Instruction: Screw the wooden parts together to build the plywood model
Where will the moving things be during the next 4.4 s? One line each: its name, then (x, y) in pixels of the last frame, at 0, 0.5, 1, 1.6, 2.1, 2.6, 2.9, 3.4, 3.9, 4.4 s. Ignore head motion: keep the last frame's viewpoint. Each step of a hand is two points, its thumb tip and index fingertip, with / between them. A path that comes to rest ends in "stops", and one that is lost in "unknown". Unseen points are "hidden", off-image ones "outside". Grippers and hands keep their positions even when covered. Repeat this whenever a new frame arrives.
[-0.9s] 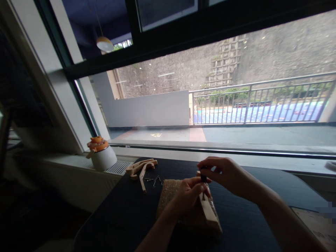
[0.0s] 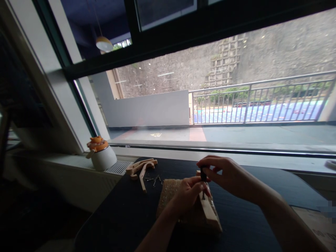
right hand: (204, 169)/(197, 168) (200, 170)/(199, 168) (203, 170)/(200, 168) (205, 172)/(201, 170) (205, 169)/(199, 168) (202, 170)/(203, 170) (202, 169)/(196, 166) (203, 171)/(200, 172) (202, 170)/(196, 166) (200, 172)/(194, 169)

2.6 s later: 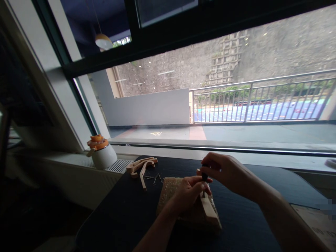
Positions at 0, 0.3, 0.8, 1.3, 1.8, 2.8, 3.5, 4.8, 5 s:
left hand: (206, 184)/(212, 191) (205, 183)/(210, 191) (206, 184)/(212, 192) (206, 184)/(211, 190) (205, 184)/(211, 192) (207, 184)/(213, 184) stops
right hand: (202, 168)/(203, 169) (202, 167)/(196, 164) (203, 169)/(200, 171) (202, 169)/(196, 164) (200, 170)/(194, 167) (205, 169)/(201, 167) (205, 169)/(202, 170) (204, 169)/(197, 166) (204, 170)/(199, 168)

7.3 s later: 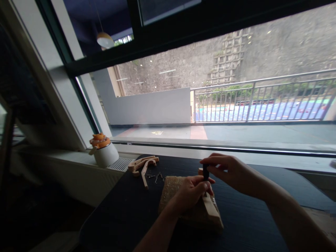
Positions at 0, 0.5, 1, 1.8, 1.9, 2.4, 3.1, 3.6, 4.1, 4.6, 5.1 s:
right hand: (207, 168)/(200, 166) (205, 169)/(204, 166) (203, 170)/(203, 170) (206, 169)/(207, 169) (205, 170)/(208, 170) (204, 170)/(203, 171) (204, 169)/(203, 171) (205, 170)/(201, 169) (202, 169)/(201, 170) (202, 168)/(201, 173) (205, 168)/(200, 167)

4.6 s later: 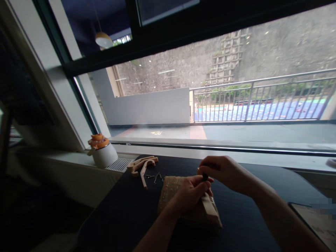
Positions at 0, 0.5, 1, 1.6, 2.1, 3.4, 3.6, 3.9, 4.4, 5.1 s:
right hand: (201, 168)/(200, 173) (204, 168)/(198, 167) (203, 170)/(199, 167) (202, 170)/(199, 170) (203, 169)/(196, 168) (201, 171)/(203, 172) (201, 170)/(198, 166) (201, 170)/(200, 170) (201, 168)/(197, 167) (201, 168)/(197, 166)

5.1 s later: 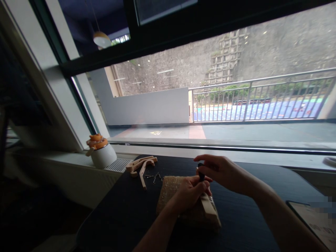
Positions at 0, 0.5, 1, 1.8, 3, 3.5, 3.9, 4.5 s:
left hand: (209, 184)/(213, 190) (210, 184)/(214, 185) (209, 184)/(214, 184) (209, 184)/(214, 183) (209, 182)/(213, 184) (208, 182)/(213, 182) (208, 181)/(212, 186) (206, 183)/(207, 185)
right hand: (200, 167)/(196, 165) (200, 167)/(201, 170) (200, 168)/(199, 170) (201, 168)/(200, 168) (199, 169)/(201, 170) (205, 167)/(197, 163) (199, 167)/(195, 165) (197, 169)/(192, 161)

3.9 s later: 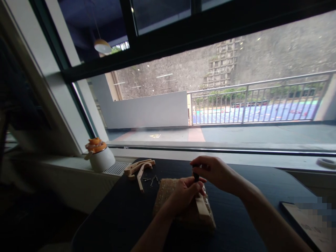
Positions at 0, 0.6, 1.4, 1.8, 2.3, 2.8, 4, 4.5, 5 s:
left hand: (203, 183)/(206, 188) (201, 184)/(202, 187) (201, 186)/(203, 182) (201, 187)/(204, 189) (202, 187)/(205, 191) (202, 189)/(206, 190) (200, 187)/(200, 189) (201, 189)/(202, 189) (200, 187)/(204, 189)
right hand: (194, 169)/(191, 167) (191, 171)/(188, 163) (201, 172)/(197, 161) (195, 172)/(194, 166) (208, 171)/(201, 168) (205, 178)/(203, 178) stops

